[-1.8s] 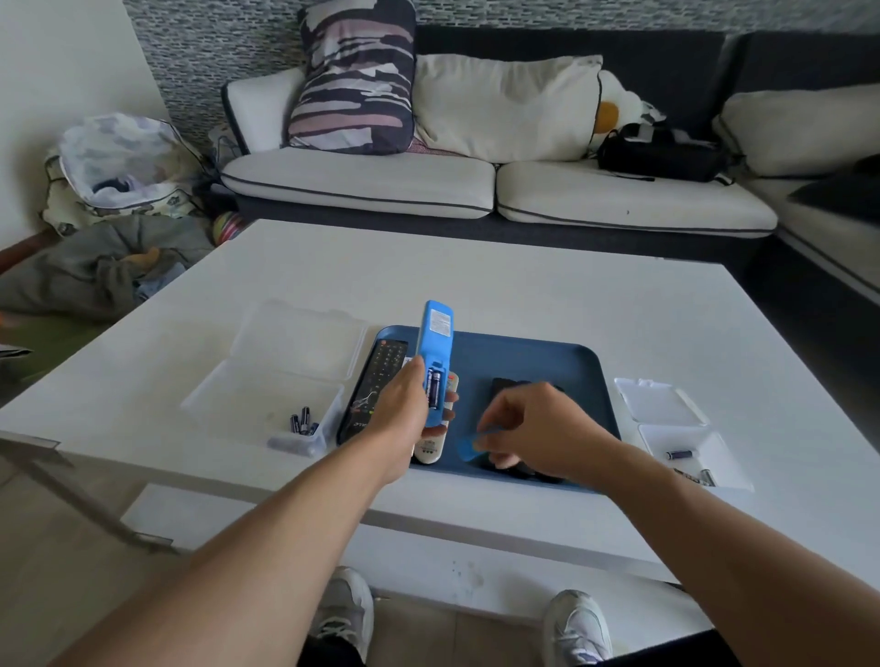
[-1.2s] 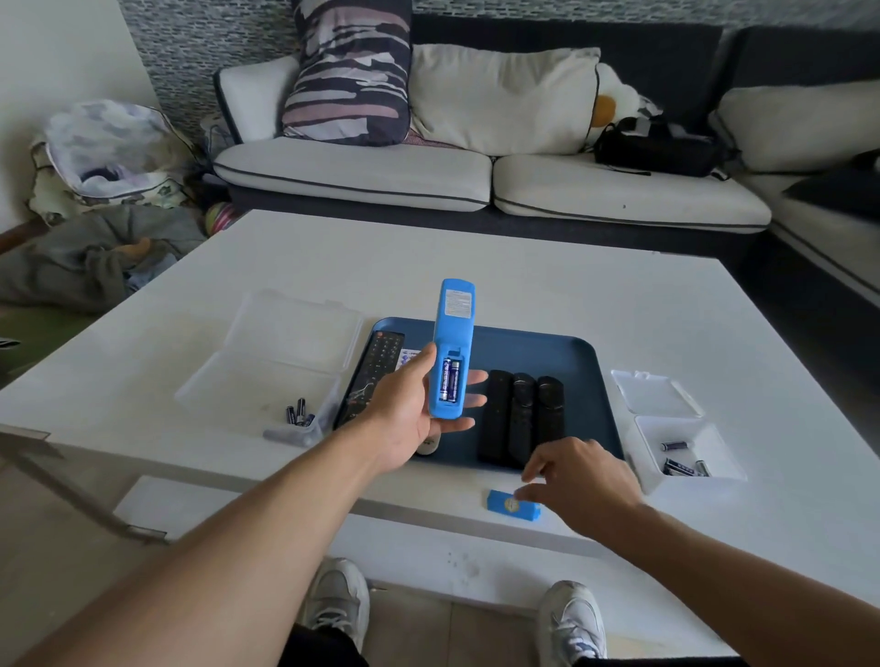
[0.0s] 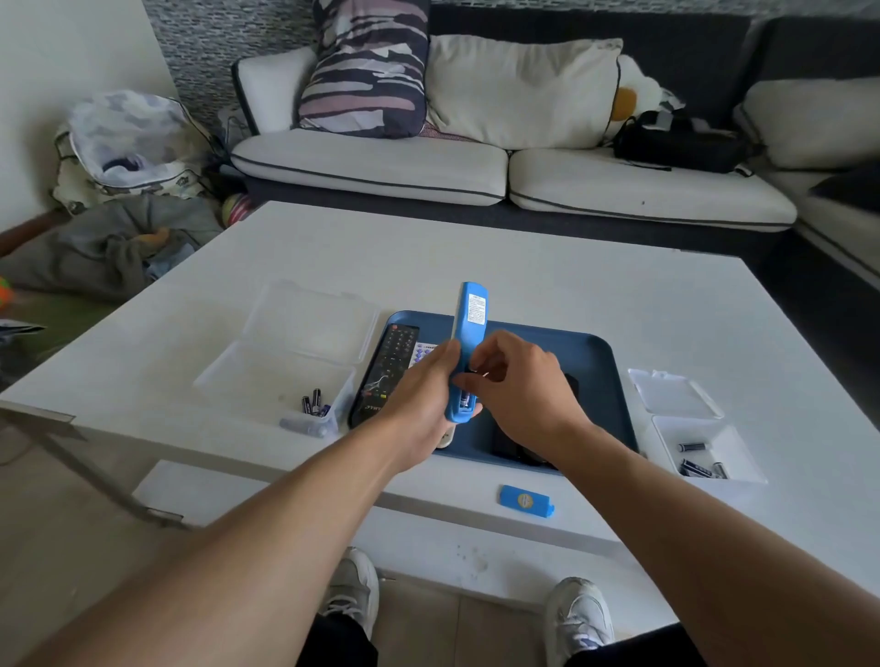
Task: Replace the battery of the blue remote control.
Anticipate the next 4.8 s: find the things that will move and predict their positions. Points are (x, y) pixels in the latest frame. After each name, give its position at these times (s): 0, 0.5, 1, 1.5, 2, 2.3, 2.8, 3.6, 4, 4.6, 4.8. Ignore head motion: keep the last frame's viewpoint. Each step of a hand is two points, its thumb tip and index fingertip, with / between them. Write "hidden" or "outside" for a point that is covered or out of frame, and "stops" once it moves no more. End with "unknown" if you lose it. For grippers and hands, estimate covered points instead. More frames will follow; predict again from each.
blue remote control: (467, 349) (459, 352) (461, 364) (454, 380) (445, 377) (451, 382) (479, 399) stops
pair of dark blue batteries: (466, 396) (448, 385) (470, 389) (494, 393) (519, 398) hidden hidden (492, 404) (367, 367) (308, 403) (315, 399)
left hand: (452, 342)/(485, 358) (447, 338)/(470, 355) (449, 353)/(473, 373) (441, 365)/(468, 383) (428, 364)/(459, 380) (436, 374)/(459, 382) (442, 425)/(448, 387) (409, 380)/(404, 330) (264, 379)/(253, 345) (223, 405)/(225, 360) (227, 401)/(226, 358)
right hand: (457, 376)/(473, 368) (483, 375)/(466, 372) (441, 395)/(433, 389) (450, 414)/(431, 404) (494, 381)/(480, 387) (447, 430)/(458, 406) (470, 436)/(477, 413) (490, 428)/(466, 416) (356, 370)/(360, 371) (318, 391)/(294, 398) (318, 380)/(289, 386)

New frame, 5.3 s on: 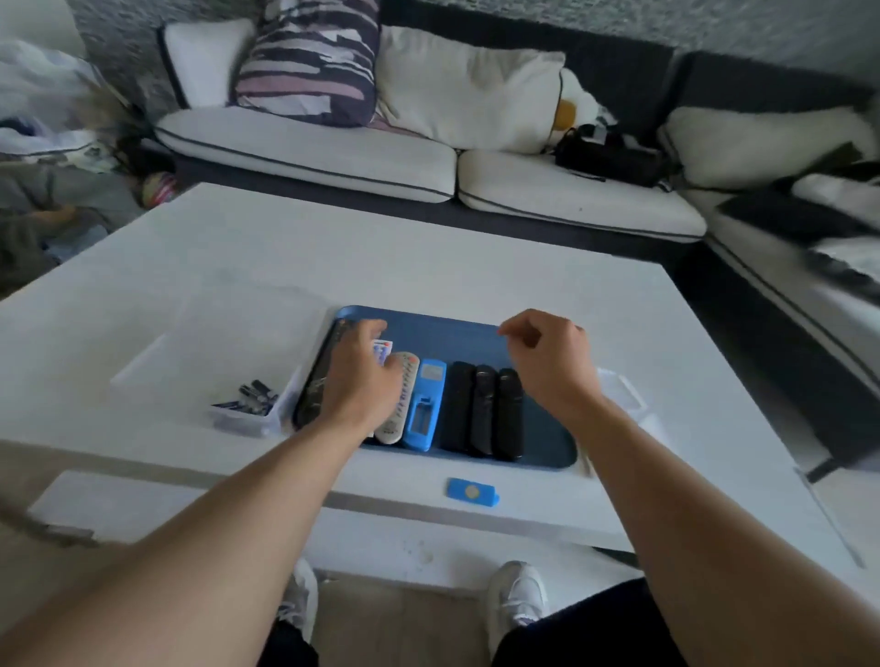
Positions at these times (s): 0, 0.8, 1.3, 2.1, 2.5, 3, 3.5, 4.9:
blue remote control: (425, 404) (425, 404) (425, 404) (425, 404) (425, 404) (425, 404) (425, 404) (424, 374)
black battery: (640, 462) (640, 462) (640, 462) (639, 455) (648, 449) (646, 393) (504, 426) hidden
black battery: (637, 442) (637, 442) (637, 442) (647, 443) (652, 443) (650, 396) hidden hidden
left hand: (390, 353)/(384, 325) (643, 481)/(604, 376) (647, 487)/(624, 373) (654, 482)/(620, 370) (652, 476)/(614, 368) (647, 472)/(601, 378) (438, 383)/(445, 342) (439, 356)/(442, 382)
right hand: (524, 340)/(499, 336) (662, 458)/(642, 448) (659, 449)/(664, 438) (660, 445)/(645, 436) (659, 434)/(639, 428) (655, 396)/(641, 386) (477, 405)/(464, 408) (442, 433)/(436, 414)

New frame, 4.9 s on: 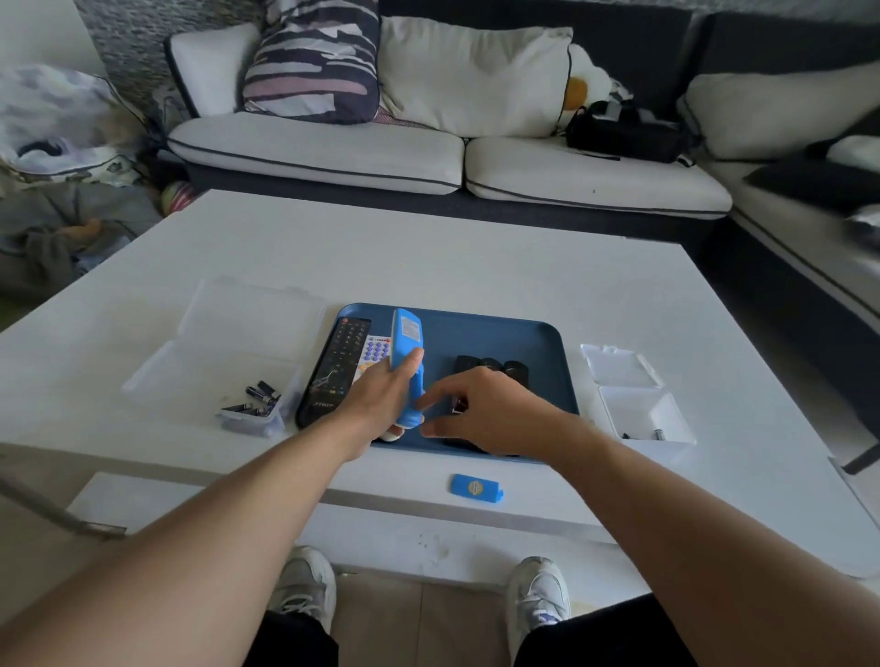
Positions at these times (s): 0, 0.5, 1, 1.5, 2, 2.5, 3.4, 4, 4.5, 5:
blue remote control: (408, 367) (426, 357) (433, 357) (445, 359) (459, 365) (460, 371) (455, 360) (449, 344) (447, 348) (448, 361)
black battery: hidden (475, 385) (481, 372) (460, 380) (465, 393) (466, 398) (465, 387) (467, 376) (460, 379) (451, 397)
black battery: hidden (495, 400) (497, 384) (500, 369) (506, 365) (519, 357) (507, 347) (478, 363) (468, 381) (459, 396)
left hand: (420, 349)/(427, 375) (431, 343)/(443, 363) (436, 343)/(450, 360) (448, 349)/(470, 369) (472, 352)/(491, 376) (467, 374)/(485, 379) (470, 385)/(477, 371) (457, 365)/(475, 352) (460, 363)/(472, 357) (458, 379)/(469, 373)
right hand: (422, 426)/(417, 408) (474, 379)/(467, 373) (472, 362)/(449, 371) (463, 381)/(461, 378) (463, 386)/(470, 373) (505, 366)/(499, 356) (507, 357)/(497, 344) (488, 367)/(475, 358) (469, 395)/(477, 389) (452, 414)/(477, 399)

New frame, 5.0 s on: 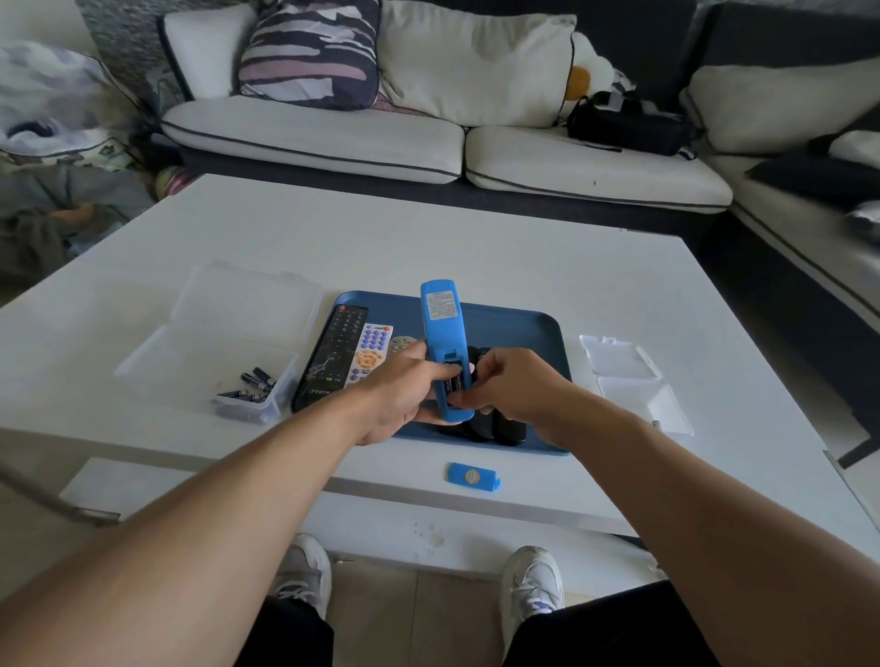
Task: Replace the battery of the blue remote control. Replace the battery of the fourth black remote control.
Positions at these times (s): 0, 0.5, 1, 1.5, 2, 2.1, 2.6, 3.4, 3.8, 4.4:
blue remote control: (447, 349) (391, 357) (385, 343) (414, 351) (422, 348) (432, 347) (410, 293) (403, 319) (384, 368) (406, 353)
blue battery cover: (473, 476) (473, 476) (460, 392) (449, 363) (443, 375) (449, 378) (434, 359) hidden hidden hidden
black battery: (450, 385) (419, 378) (407, 366) (428, 369) hidden hidden hidden hidden hidden hidden
black battery: (458, 384) (427, 378) (415, 366) (434, 363) hidden hidden hidden hidden hidden hidden
left hand: (457, 367)/(468, 361) (420, 358)/(430, 354) (412, 333)/(424, 340) (419, 334)/(451, 357) (431, 323)/(467, 354) (436, 328)/(472, 357) (433, 319)/(448, 333) (388, 356)/(389, 351) (383, 391)/(378, 354) (411, 394)/(395, 351)
right hand: (450, 402)/(475, 388) (467, 489)/(487, 463) (459, 404)/(480, 394) (441, 368)/(450, 347) (441, 376)/(489, 347) (442, 384)/(492, 353) (458, 338)/(476, 330) (439, 356)/(434, 335) (423, 415)/(418, 387) (464, 365)/(453, 354)

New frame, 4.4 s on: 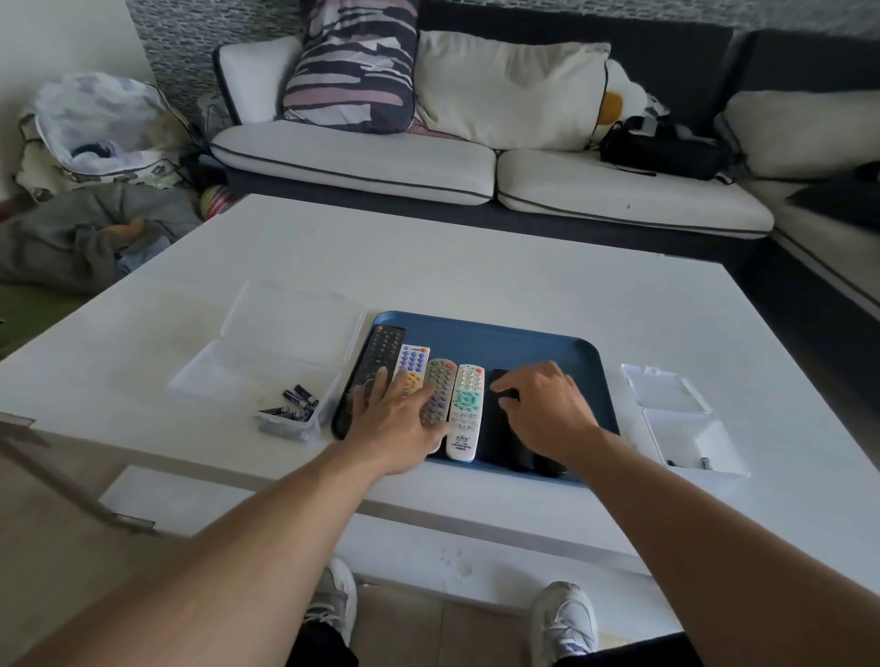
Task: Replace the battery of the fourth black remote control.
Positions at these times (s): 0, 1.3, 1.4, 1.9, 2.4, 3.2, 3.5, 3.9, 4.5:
slim black remote control: (495, 417) (523, 377) (533, 354) (498, 339) (498, 340) (434, 368) (483, 382) (523, 371) (547, 379)
black battery cover: hidden hidden hidden (503, 375) (506, 367) (513, 440) (519, 506) (532, 500) (534, 503)
pair of purple-black batteries: hidden hidden hidden hidden hidden (445, 380) (450, 401) (474, 393) (498, 394)
left hand: (450, 418)/(434, 373) (513, 433)/(483, 379) (524, 410)/(499, 358) (477, 361)/(473, 348) (482, 362)/(466, 347) (423, 352)/(421, 350) (447, 351)/(455, 354) (464, 347)/(483, 357) (480, 349)/(507, 361)
right hand: (505, 391)/(493, 379) (516, 345)/(526, 338) (522, 331)/(531, 325) (502, 355)/(515, 382) (499, 364)/(496, 380) (511, 458)/(515, 435) (511, 521)/(530, 487) (524, 514)/(549, 480) (502, 405)/(492, 379)

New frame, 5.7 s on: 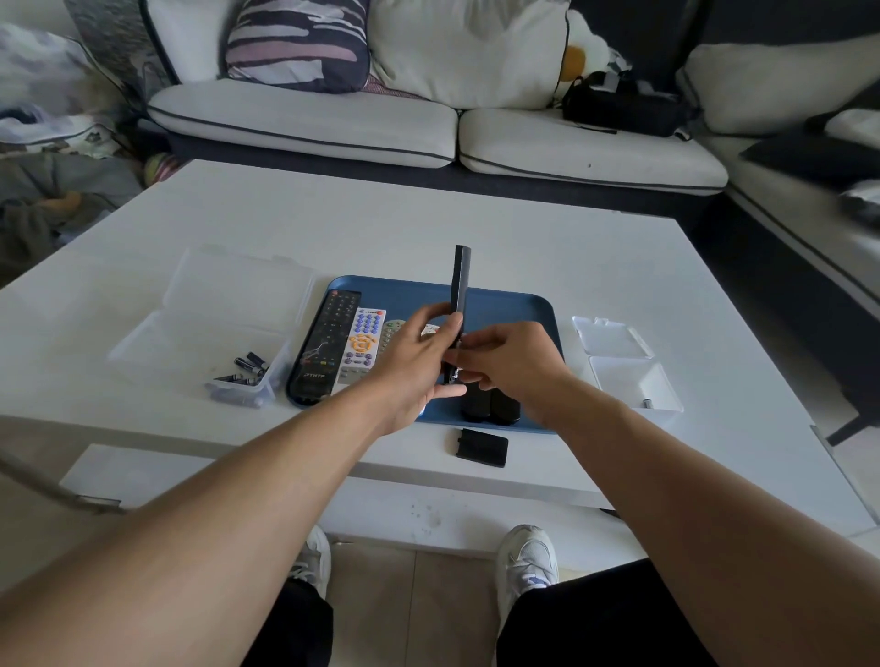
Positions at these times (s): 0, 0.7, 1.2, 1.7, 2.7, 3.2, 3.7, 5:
slim black remote control: (457, 314) (446, 316) (449, 321) (439, 317) (418, 322) (437, 337) (446, 353) (446, 353)
pair of purple-black batteries: (452, 371) (431, 363) (429, 368) hidden hidden hidden hidden (226, 344)
left hand: (461, 314)/(465, 310) (435, 305)/(455, 329) (433, 326)/(451, 342) (427, 323)/(440, 339) (407, 324)/(428, 335) (409, 337)/(433, 338) (422, 391)/(420, 354) (143, 362)/(135, 323)
right hand: (446, 352)/(459, 350) (444, 362)/(430, 351) (435, 367)/(422, 361) (436, 365)/(426, 366) (419, 356)/(438, 367) (439, 374)/(444, 372) (447, 403)/(455, 399) (229, 350)/(214, 344)

